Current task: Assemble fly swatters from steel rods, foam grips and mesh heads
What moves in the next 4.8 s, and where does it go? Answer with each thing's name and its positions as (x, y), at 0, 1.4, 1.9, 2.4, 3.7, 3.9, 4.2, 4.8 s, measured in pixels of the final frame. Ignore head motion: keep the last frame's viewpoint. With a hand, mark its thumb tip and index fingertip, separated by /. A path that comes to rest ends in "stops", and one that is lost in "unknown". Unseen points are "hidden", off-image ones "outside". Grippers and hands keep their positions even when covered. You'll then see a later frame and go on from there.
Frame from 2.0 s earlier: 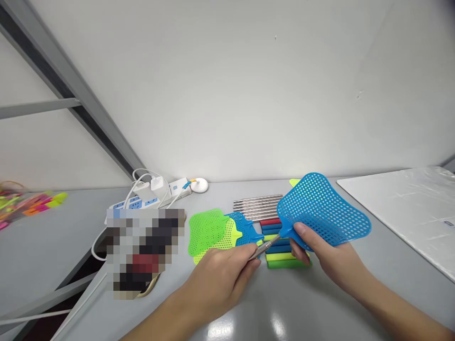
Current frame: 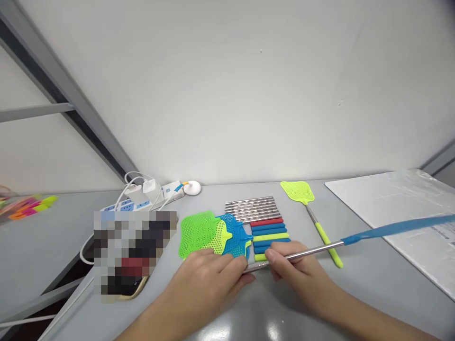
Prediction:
blue mesh swatter head: (409, 226) hidden hidden outside outside hidden hidden hidden
telescopic steel rod with blue grip: (259, 265) (308, 250) (269, 213) (251, 217) (258, 216) (279, 236) (280, 216) (320, 239)
left hand: (247, 276)/(237, 278) (248, 263)/(232, 254) (195, 225)/(178, 232) (194, 217)/(182, 231) (205, 222)/(198, 233) (229, 239)/(223, 242) (204, 220)/(198, 230) (241, 255)/(226, 257)
right hand: (264, 251)/(283, 281) (271, 234)/(290, 265) (316, 194)/(339, 221) (297, 198)/(317, 226) (319, 191)/(318, 220) (288, 217)/(300, 247) (309, 198)/(325, 228) (285, 223)/(296, 254)

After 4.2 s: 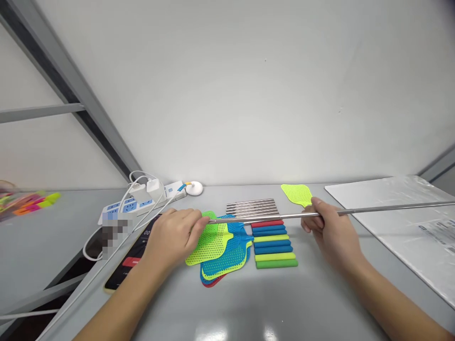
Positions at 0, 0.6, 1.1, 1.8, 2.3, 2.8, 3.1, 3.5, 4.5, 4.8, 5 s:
blue mesh swatter head: hidden hidden hidden hidden hidden (415, 224) (423, 239) (416, 254) (381, 251) (367, 225) (364, 240)
telescopic steel rod with blue grip: (281, 217) (320, 240) (320, 226) (323, 223) (331, 229) (280, 227) (274, 238) (264, 254) (254, 249) (244, 232) (249, 246)
left hand: (207, 220)/(201, 229) (243, 253)/(228, 256) (216, 230)/(202, 243) (205, 222)/(193, 245) (231, 238)/(214, 260) (200, 217)/(187, 239) (207, 225)/(196, 246) (229, 239)/(216, 260) (229, 236)/(216, 256) (205, 221)/(194, 245) (222, 233)/(211, 254)
right hand: (310, 200)/(325, 230) (286, 225)/(296, 255) (293, 213)/(305, 240) (298, 209)/(311, 238) (282, 220)/(295, 249) (285, 239)/(286, 230) (281, 241)/(283, 242) (270, 256)/(275, 261) (263, 256)/(267, 258) (287, 233)/(292, 238) (278, 246)/(285, 253)

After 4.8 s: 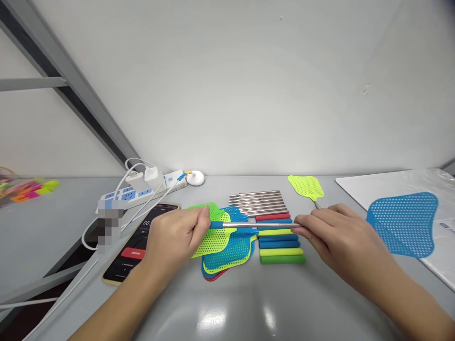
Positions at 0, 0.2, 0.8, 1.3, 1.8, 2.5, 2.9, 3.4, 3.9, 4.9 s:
blue mesh swatter head: (403, 224) (395, 240) (377, 236) (353, 243) (310, 226) (296, 151) (321, 140) (322, 187) (325, 187) (321, 189)
telescopic steel rod with blue grip: (249, 225) (258, 239) (242, 236) (251, 243) (236, 233) (250, 221) (382, 239) (357, 240) (348, 237) (330, 238)
left hand: (206, 213)/(193, 238) (224, 226)/(212, 248) (214, 218)/(200, 244) (234, 232)/(218, 253) (217, 223)/(202, 248) (242, 240)/(246, 232) (257, 271)/(271, 255) (255, 265)/(263, 257) (254, 262)/(261, 256) (265, 277)/(268, 265)
right hand: (298, 228)/(301, 233) (287, 242)/(293, 249) (289, 234)/(283, 229) (278, 245)/(273, 245) (307, 209)/(314, 187) (297, 218)/(280, 198) (323, 221)/(311, 214) (340, 219)/(341, 223) (333, 216)/(334, 213) (264, 192)/(264, 196)

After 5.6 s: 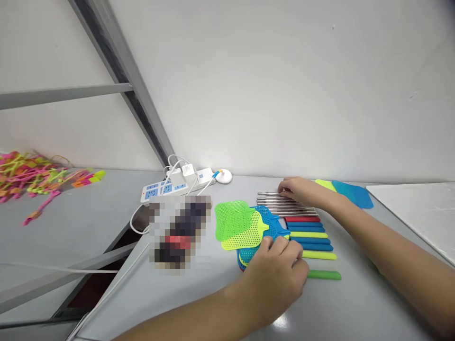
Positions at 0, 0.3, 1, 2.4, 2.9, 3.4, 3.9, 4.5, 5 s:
green foam grip: (318, 275) (327, 269) (282, 246) (282, 254) (261, 236) (268, 245) (262, 250) hidden hidden
telescopic steel rod: (277, 194) (284, 184) (374, 211) (322, 250) (299, 236) (300, 244) (291, 248) (245, 180) (244, 184)
green mesh swatter head: (233, 219) (233, 219) (233, 219) (233, 219) (233, 219) (233, 219) (233, 219) (233, 219) (213, 213)
left hand: (302, 275)/(298, 270) (309, 271)/(307, 266) (298, 244)/(289, 255) (300, 265)/(271, 258) (246, 201)/(270, 214) (217, 198)/(268, 220) (226, 200)/(270, 225) (241, 195)/(242, 204) (241, 197)/(245, 195)
right hand: (282, 191)/(280, 195) (290, 185)/(288, 185) (367, 206)/(360, 210) (308, 252)/(304, 248) (315, 240)/(310, 238) (311, 247)/(303, 248) (299, 252)/(287, 250) (270, 191)/(269, 181) (235, 215)/(231, 207)

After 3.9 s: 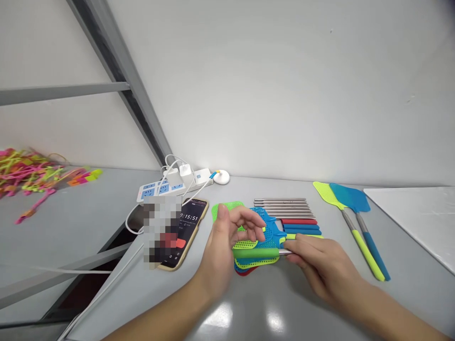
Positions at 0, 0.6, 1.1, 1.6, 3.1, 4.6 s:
telescopic steel rod: (286, 252) (243, 181) (243, 185) (290, 227) (302, 252) (333, 240)
green mesh swatter head: (226, 208) (226, 208) (206, 215) (313, 192) (367, 216) outside
left hand: (220, 202)/(265, 228) (237, 197)/(238, 206) (237, 199)/(241, 197) (277, 243)/(279, 248) (296, 255)/(297, 278) (321, 247)/(302, 255)
right hand: (294, 255)/(282, 253) (266, 193)/(266, 183) (232, 216)/(228, 208) (331, 196)/(332, 201) (351, 228)/(354, 252) (353, 231)/(365, 261)

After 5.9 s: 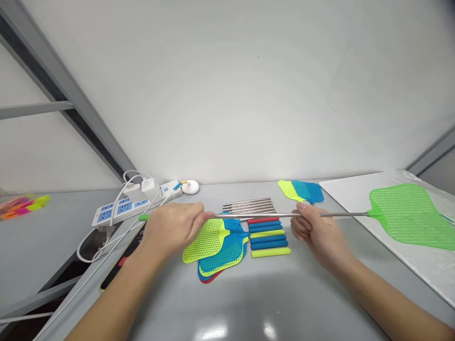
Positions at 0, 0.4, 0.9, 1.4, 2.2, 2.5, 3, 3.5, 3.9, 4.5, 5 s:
green foam grip: (145, 218) (124, 211) (135, 241) (101, 226) (109, 228) (149, 245) (200, 241) (242, 238) hidden hidden hidden
telescopic steel rod: (263, 216) (259, 205) (266, 237) (265, 206) (268, 210) (307, 238) (313, 213) (326, 227) (315, 209) (312, 233) (317, 227)
green mesh swatter head: (411, 216) (426, 198) (442, 229) (426, 187) (439, 187) hidden hidden hidden hidden (412, 209) (412, 205)
left hand: (209, 212)/(194, 224) (185, 199)/(177, 216) (244, 239)/(224, 246) (203, 208)/(187, 223) (217, 216)/(200, 228) (249, 242)/(238, 247) (227, 227)/(210, 233) (250, 243)/(230, 249) (230, 226)/(212, 235) (247, 241)/(224, 251) (247, 242)/(225, 251)
right hand: (293, 204)/(310, 229) (318, 189)/(334, 215) (281, 225)/(291, 254) (313, 188)/(331, 213) (332, 192)/(309, 203) (281, 226)/(281, 254) (316, 199)/(318, 227) (285, 226)/(279, 245) (302, 209)/(297, 215) (277, 242)/(280, 236) (275, 244)/(275, 233)

